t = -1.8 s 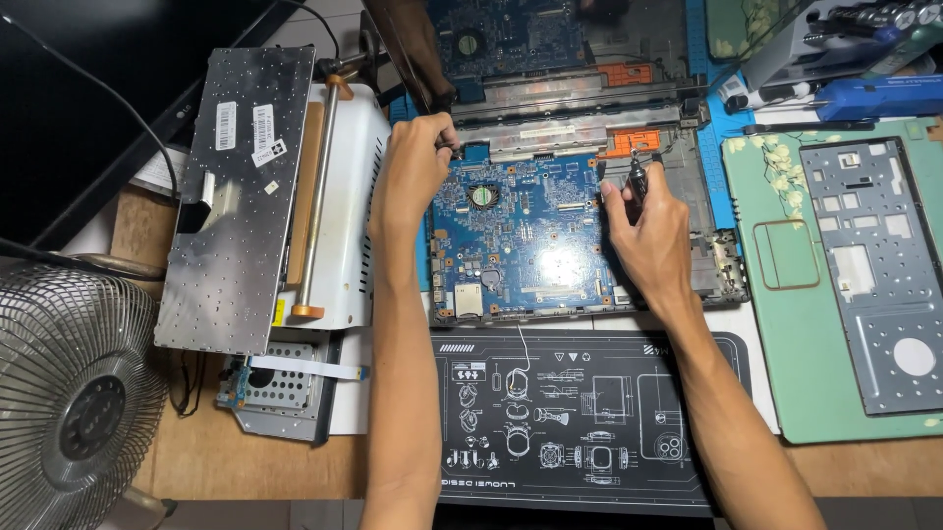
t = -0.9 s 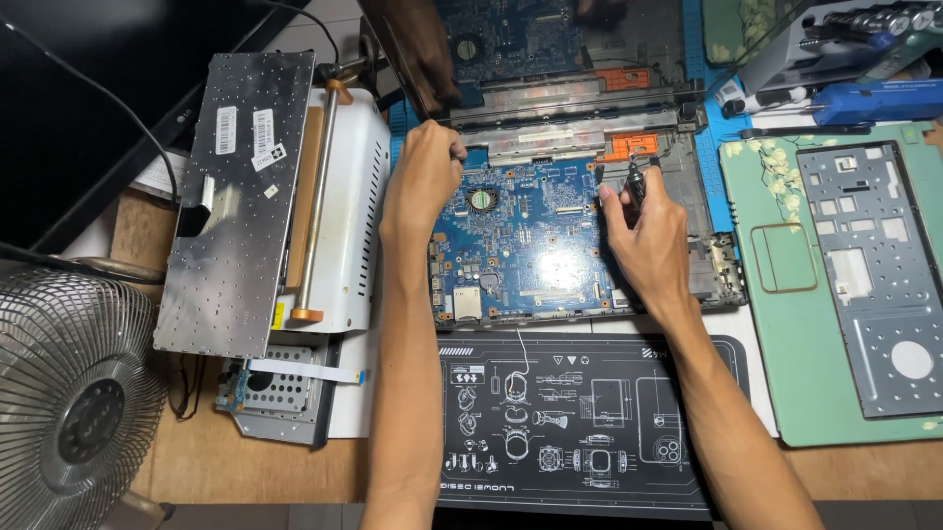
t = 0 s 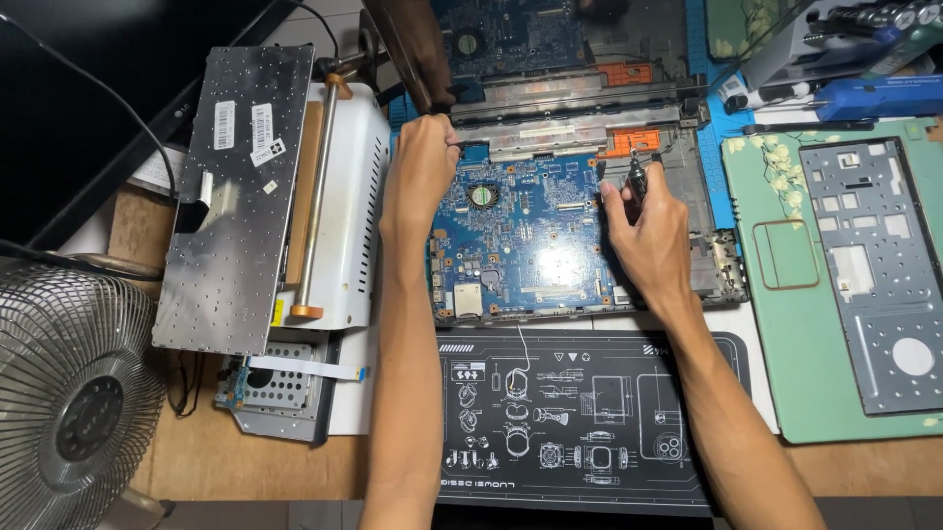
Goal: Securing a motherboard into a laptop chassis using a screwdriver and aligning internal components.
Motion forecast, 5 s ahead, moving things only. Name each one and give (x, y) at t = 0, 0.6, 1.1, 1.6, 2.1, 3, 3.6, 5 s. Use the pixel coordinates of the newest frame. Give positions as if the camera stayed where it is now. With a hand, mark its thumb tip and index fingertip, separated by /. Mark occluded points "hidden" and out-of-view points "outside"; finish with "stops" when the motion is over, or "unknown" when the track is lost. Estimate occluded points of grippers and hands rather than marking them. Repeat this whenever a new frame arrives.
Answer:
black and silver screwdriver: (638, 185) (637, 184) (638, 184) (637, 185) (639, 181) (666, 175) (654, 174) (647, 189)
left hand: (456, 150)/(453, 155) (451, 148)/(453, 163) (459, 148)/(455, 150) (456, 156)/(453, 146) (468, 171)/(469, 157) (465, 169)/(471, 157) (461, 166)/(469, 156) (460, 159)/(464, 153)
right hand: (606, 187)/(623, 199) (605, 185)/(622, 199) (606, 186)/(622, 198) (606, 186)/(622, 199) (606, 180)/(619, 200) (652, 175)/(666, 165) (654, 190)/(660, 163) (489, 173)/(484, 156)

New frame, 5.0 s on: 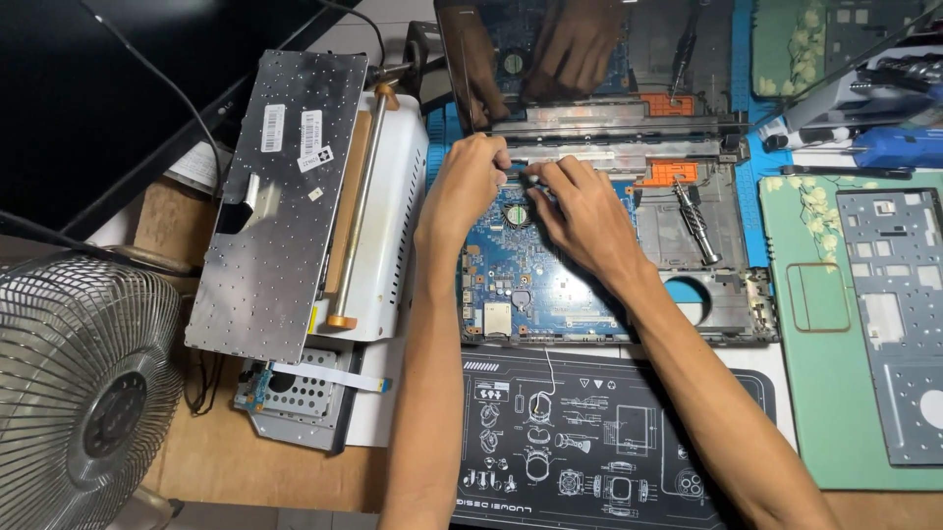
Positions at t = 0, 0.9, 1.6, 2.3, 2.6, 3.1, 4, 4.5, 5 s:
left hand: (502, 177)/(507, 171) (500, 175)/(506, 171) (500, 182)/(498, 189) stops

